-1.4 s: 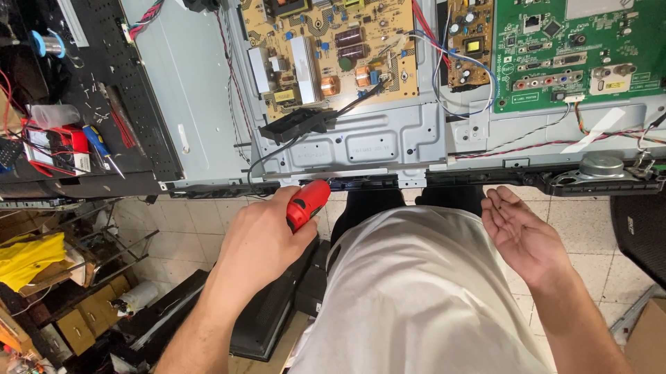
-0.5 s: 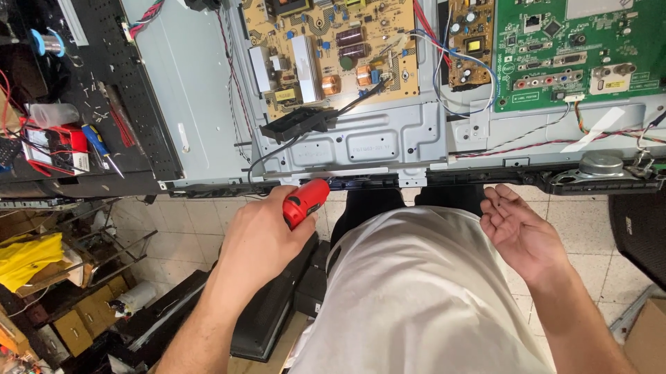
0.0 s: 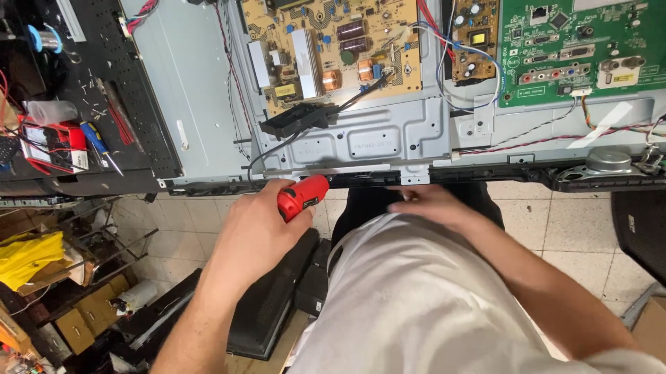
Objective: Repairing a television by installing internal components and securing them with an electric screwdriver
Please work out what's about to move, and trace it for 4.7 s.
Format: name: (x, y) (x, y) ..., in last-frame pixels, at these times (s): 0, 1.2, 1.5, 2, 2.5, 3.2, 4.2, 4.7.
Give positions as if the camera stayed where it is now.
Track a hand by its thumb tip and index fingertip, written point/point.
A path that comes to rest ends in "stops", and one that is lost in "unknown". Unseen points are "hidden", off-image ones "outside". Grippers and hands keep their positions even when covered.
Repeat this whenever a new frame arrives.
red electric screwdriver: (303, 196) (299, 198) (286, 223) (285, 260) (272, 266) (288, 204) (298, 193) (299, 187)
left hand: (308, 214)/(287, 192) (308, 215)/(294, 206) (293, 243)/(277, 216) (278, 280)/(271, 250) (249, 290)/(251, 263) (260, 231)/(264, 204) (272, 217)/(278, 190) (272, 208)/(277, 186)
right hand: (389, 208)/(392, 195) (345, 194)/(347, 187) (362, 205)/(355, 195) (363, 180)/(342, 183) (373, 172)/(377, 189) (353, 185)/(367, 166) (343, 183)/(358, 165) (342, 181)/(357, 165)

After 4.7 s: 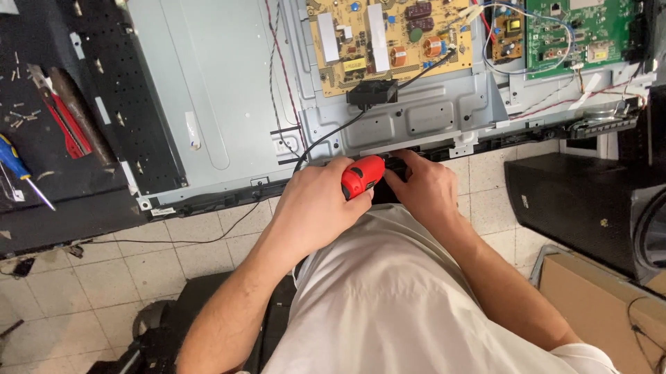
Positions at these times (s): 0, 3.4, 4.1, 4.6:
red electric screwdriver: (362, 176) (65, 186) stops
blue and yellow screwdriver: (14, 162) (27, 155) (359, 179) (369, 176)
left hand: (371, 189)/(350, 173) (49, 167)/(29, 167) (362, 186)/(370, 165) (368, 182)/(373, 166)
right hand: (384, 172)/(395, 155) (396, 142)/(405, 123) (417, 177)/(419, 166) (420, 183)/(419, 175)

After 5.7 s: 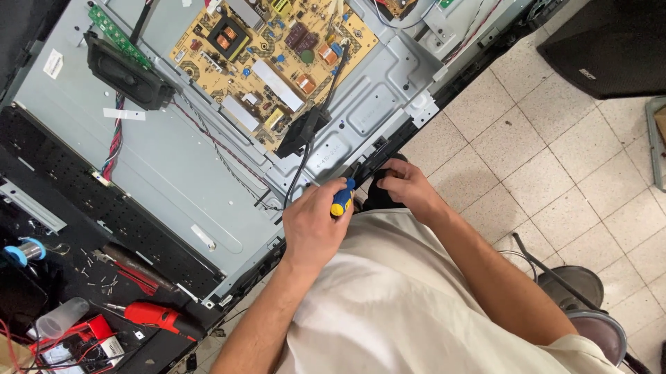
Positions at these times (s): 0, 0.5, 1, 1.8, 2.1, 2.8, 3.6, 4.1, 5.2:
blue and yellow screwdriver: (343, 196) (343, 194) (343, 196) hidden hidden (357, 180) (348, 191) (222, 301) hidden
left hand: (351, 198)/(342, 185) (352, 194)/(343, 183) (352, 197)/(343, 184) (362, 180)/(361, 186) (359, 183)/(356, 196) (366, 180)/(358, 200) (363, 192)/(349, 213) (225, 292)/(221, 300) (145, 301)/(152, 305)
right hand: (380, 183)/(374, 171) (372, 174)/(379, 175) (370, 176)/(376, 174) (379, 161)/(385, 168) (428, 136)/(423, 136) (430, 129)/(438, 137) (439, 143)/(432, 140) (370, 150)/(379, 144) (363, 134)/(373, 101)

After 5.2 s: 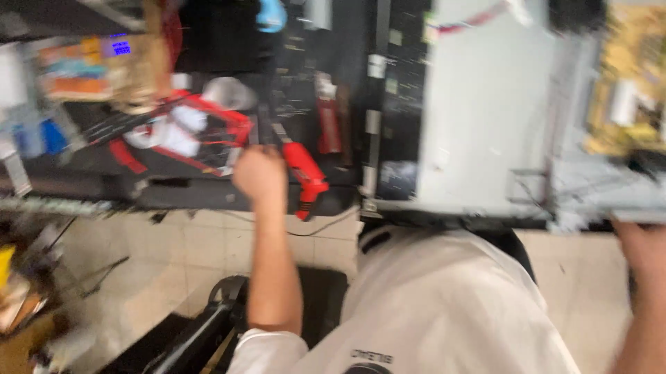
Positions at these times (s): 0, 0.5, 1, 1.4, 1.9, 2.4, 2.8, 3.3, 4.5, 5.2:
metal tweezers: hidden (413, 209) (602, 242) (595, 239) (579, 237) (577, 233) (580, 234) (591, 238) (558, 291) (265, 159)
small dark screw: hidden hidden hidden hidden hidden hidden hidden hidden (571, 256) (554, 228)
left hand: (268, 150)/(266, 158) (457, 223)/(451, 208) (623, 241)/(629, 232) (613, 233)/(617, 223) (595, 224)/(597, 228) (593, 225)/(597, 224) (607, 237)/(595, 223) (611, 232)/(613, 223) (585, 290)/(581, 281) (263, 162)/(256, 152)
right hand: (604, 204)/(633, 188) (617, 229)/(618, 250) (631, 235)/(610, 237) (633, 235)/(609, 234) (629, 234)/(625, 246) (634, 239)/(626, 236) (620, 238)/(617, 229) (615, 235)/(620, 229) (576, 244)/(586, 268) (558, 235)/(560, 232)

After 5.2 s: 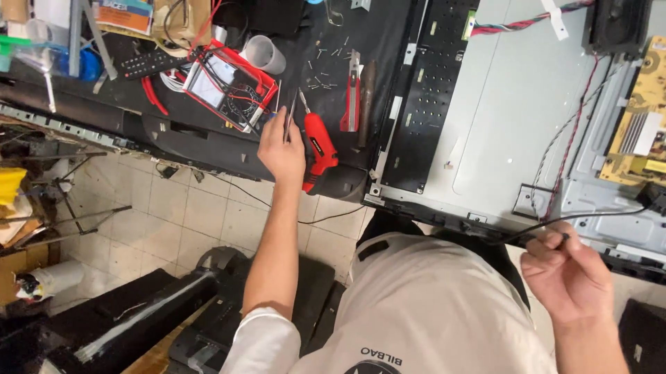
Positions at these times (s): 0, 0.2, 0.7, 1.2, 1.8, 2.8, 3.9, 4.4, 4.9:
red electric screwdriver: (319, 143) (319, 143) (317, 135) (362, 177) outside outside outside outside outside
metal tweezers: (289, 118) (285, 105) (298, 112) stops
small dark screw: (565, 237) (576, 246) (616, 319) (623, 329) outside hidden hidden hidden hidden
left hand: (287, 121)/(283, 109) (284, 113)/(279, 99) (336, 156)/(310, 127) (382, 191)/(352, 167) outside outside outside outside outside
right hand: (569, 244)/(571, 242) (577, 253)/(586, 247) (626, 324)/(616, 317) (634, 332)/(617, 326) outside outside outside outside outside

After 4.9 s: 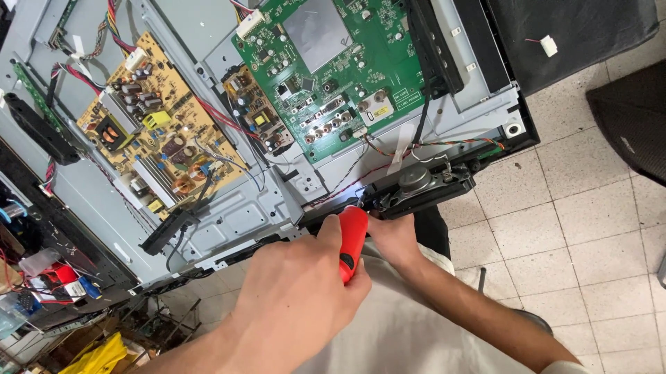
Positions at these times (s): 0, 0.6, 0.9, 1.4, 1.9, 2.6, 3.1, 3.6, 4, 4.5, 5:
red electric screwdriver: (352, 241) (343, 233) (329, 239) (242, 329) (189, 362) (144, 373) (114, 326) (99, 274) stops
left hand: (355, 265)/(329, 244) (349, 250)/(322, 234) (340, 258)/(316, 251) (247, 349)/(246, 323) outside/(191, 350) outside/(143, 363) (126, 336)/(118, 319) (128, 263)/(87, 280) (121, 260)/(83, 277) (116, 265)/(88, 277) (117, 262)/(90, 272)
right hand: (352, 210)/(368, 208) (357, 210)/(376, 211) (359, 213)/(380, 223) (422, 215)/(411, 203) (268, 280)/(273, 260) (240, 294)/(242, 289) (254, 281)/(255, 279) (293, 280)/(296, 271) (305, 285)/(311, 273) (349, 274)/(358, 265) (396, 263)/(402, 252)

